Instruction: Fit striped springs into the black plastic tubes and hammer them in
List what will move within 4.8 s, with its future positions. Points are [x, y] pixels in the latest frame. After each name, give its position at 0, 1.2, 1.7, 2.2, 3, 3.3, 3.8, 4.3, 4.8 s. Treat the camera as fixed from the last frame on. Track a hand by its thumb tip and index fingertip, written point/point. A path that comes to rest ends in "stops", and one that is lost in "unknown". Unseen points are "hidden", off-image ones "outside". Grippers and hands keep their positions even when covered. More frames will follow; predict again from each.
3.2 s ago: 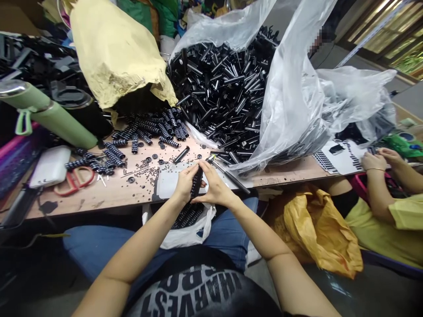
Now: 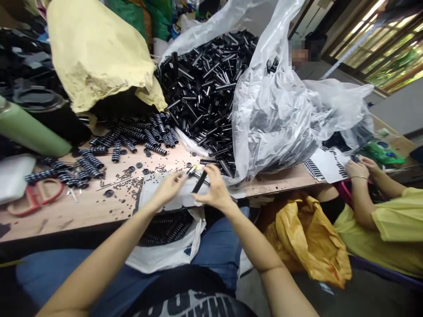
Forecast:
small hammer with black handle: [204, 179] [204, 179] [204, 179] [204, 179] [196, 194] [171, 199] [159, 209] [192, 180] [205, 190]
black plastic tube: [200, 181] [198, 188] [182, 189] [188, 182] [181, 185] [174, 190] [188, 179] hidden hidden
striped spring: hidden hidden [174, 194] [184, 186] [171, 188] [168, 193] hidden hidden hidden
right hand: [198, 188]/[207, 162] [191, 208]/[200, 172] [172, 218]/[179, 171] [177, 202]/[185, 174] [209, 192]/[209, 197] [188, 200]/[189, 203] [176, 204]/[181, 204] [202, 180]/[207, 181] [201, 159]/[201, 159]

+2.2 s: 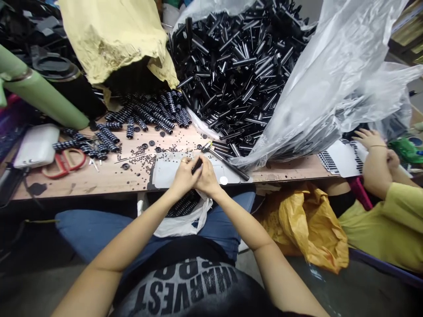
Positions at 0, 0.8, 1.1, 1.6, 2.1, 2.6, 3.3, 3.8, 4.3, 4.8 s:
small hammer with black handle: [226, 162] [209, 173] [189, 174] [178, 181] [205, 160] [220, 167] stops
black plastic tube: [197, 165] [190, 167] [183, 172] [197, 163] hidden hidden hidden hidden hidden hidden
striped spring: [194, 167] [182, 168] [179, 173] hidden hidden hidden hidden hidden hidden hidden
black plastic tube: hidden hidden hidden hidden hidden [215, 140] [199, 165] [198, 172] [191, 172] [196, 171]
striped spring: hidden hidden hidden hidden hidden [168, 125] [192, 167] [182, 169] [188, 176] [192, 173]
left hand: [199, 165]/[200, 157] [191, 173]/[199, 166] [202, 182]/[199, 166] [199, 175]/[199, 159] [172, 135]/[170, 134] [174, 132]/[171, 125] [196, 167]/[195, 166] [186, 154]/[192, 152] [193, 156]/[195, 154] [196, 155]/[198, 158]
right hand: [188, 181]/[196, 155] [219, 175]/[218, 180] [199, 179]/[200, 183] [188, 182]/[192, 183] [212, 162]/[216, 164] [213, 141]/[212, 142] [204, 150]/[193, 165] [193, 187]/[197, 153] [188, 187]/[187, 151] [193, 189]/[196, 151]

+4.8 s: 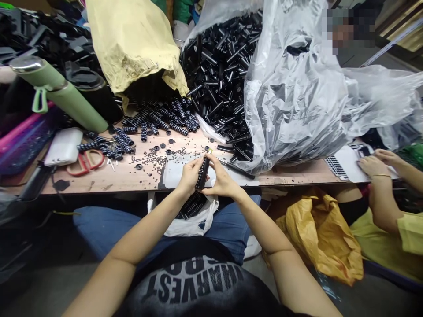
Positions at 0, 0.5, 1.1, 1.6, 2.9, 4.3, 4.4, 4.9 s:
small hammer with black handle: [230, 166] [230, 166] [233, 161] [195, 179] [261, 152] stops
striped spring: hidden hidden hidden hidden [182, 142] [212, 164] [208, 172] [214, 173]
black plastic tube: hidden hidden hidden hidden hidden [219, 167] [222, 170] [225, 173]
left hand: [205, 157]/[206, 160] [209, 170]/[208, 162] [198, 175]/[206, 168] [210, 183]/[209, 169] [188, 138]/[187, 132] [222, 165]/[217, 167] [219, 159]/[217, 161] [220, 159]/[222, 160]
right hand: [201, 190]/[205, 154] [200, 185]/[207, 159] [230, 169]/[228, 172] [203, 182]/[205, 184] [238, 133]/[234, 135] [213, 181]/[220, 150] [214, 181]/[225, 151] [215, 193]/[229, 155]

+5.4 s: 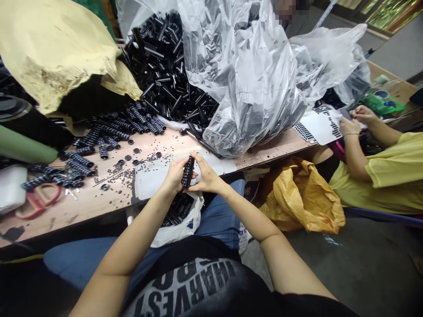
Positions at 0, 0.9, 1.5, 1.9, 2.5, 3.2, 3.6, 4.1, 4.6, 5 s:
small hammer with black handle: [204, 144] [201, 142] [189, 154] [233, 121] [212, 167] [178, 179] [196, 159] [207, 151] stops
black plastic tube: [190, 171] [187, 173] [184, 173] [183, 174] [183, 172] [181, 170] hidden hidden hidden hidden
black plastic tube: hidden hidden [192, 142] [192, 142] [192, 142] [192, 142] [192, 142] [169, 152] [188, 178] [194, 165]
left hand: [191, 156]/[192, 160] [183, 176]/[188, 169] [179, 179]/[184, 169] [177, 180]/[184, 170] [178, 178]/[182, 173] [192, 184]/[185, 167] [174, 187]/[179, 184] [157, 161]/[159, 159] [153, 140]/[156, 136] [163, 124]/[167, 123]
right hand: [185, 192]/[189, 154] [203, 149]/[202, 146] [195, 164]/[199, 164] [239, 140]/[234, 147] [219, 175]/[221, 183] [186, 190]/[191, 191] [200, 166]/[205, 167] [165, 160]/[166, 156] [182, 190]/[179, 161] [190, 173]/[190, 147]

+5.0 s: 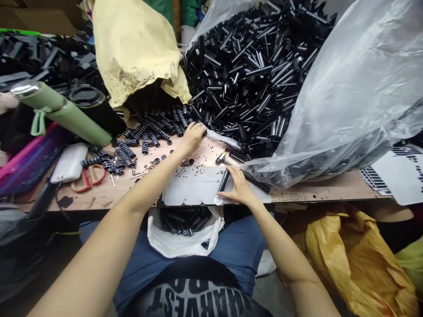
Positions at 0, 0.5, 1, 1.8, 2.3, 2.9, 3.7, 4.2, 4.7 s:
small hammer with black handle: [243, 173] [243, 173] [243, 173] [229, 169] [219, 181] [211, 177] [239, 181] stops
black plastic tube: [223, 182] [210, 187] [202, 190] [204, 182] [192, 184] [207, 183] hidden hidden hidden
striped spring: [200, 131] [191, 182] [196, 197] [195, 185] [188, 187] hidden hidden hidden hidden
black plastic tube: hidden hidden hidden hidden hidden hidden [218, 170] [219, 186] [212, 191]
left hand: [204, 134]/[207, 133] [195, 163]/[203, 162] [203, 173]/[204, 181] [197, 188]/[205, 180] [212, 198]/[209, 180] [203, 193]/[208, 184] [218, 178]/[216, 179] [202, 162]/[201, 154] [201, 133]/[195, 123]
right hand: [219, 193]/[225, 165] [201, 212]/[211, 167] [194, 216]/[202, 174] [231, 172]/[232, 172] [219, 192]/[218, 199] [211, 185]/[215, 188] [221, 168]/[216, 166] [208, 192]/[217, 174] [204, 204]/[217, 175]

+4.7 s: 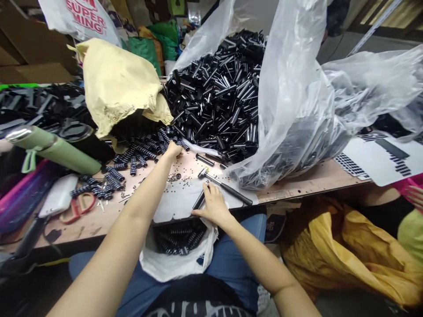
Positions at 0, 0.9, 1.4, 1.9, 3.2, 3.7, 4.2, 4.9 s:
small hammer with black handle: [226, 188] [226, 188] [226, 188] [226, 188] [201, 188] [210, 185] stops
black plastic tube: [200, 200] [187, 203] [183, 202] [192, 198] hidden hidden hidden hidden
striped spring: [180, 144] [177, 197] [179, 207] hidden hidden hidden hidden hidden
striped spring: hidden hidden hidden hidden hidden [146, 151] [177, 189] [174, 206]
black plastic tube: [205, 160] [205, 160] [205, 160] [205, 160] [205, 160] [204, 159] [200, 171] [194, 191]
left hand: [184, 148]/[178, 140] [177, 177]/[188, 175] [183, 181]/[187, 189] [191, 202]/[193, 190] [191, 205]/[198, 195] [149, 154]/[154, 153] [185, 196]/[185, 193] [181, 190]/[184, 189]
right hand: [192, 215]/[203, 184] [181, 227]/[187, 180] [178, 227]/[180, 185] [189, 210]/[192, 185] [203, 197]/[207, 201] [209, 170]/[209, 169] unknown

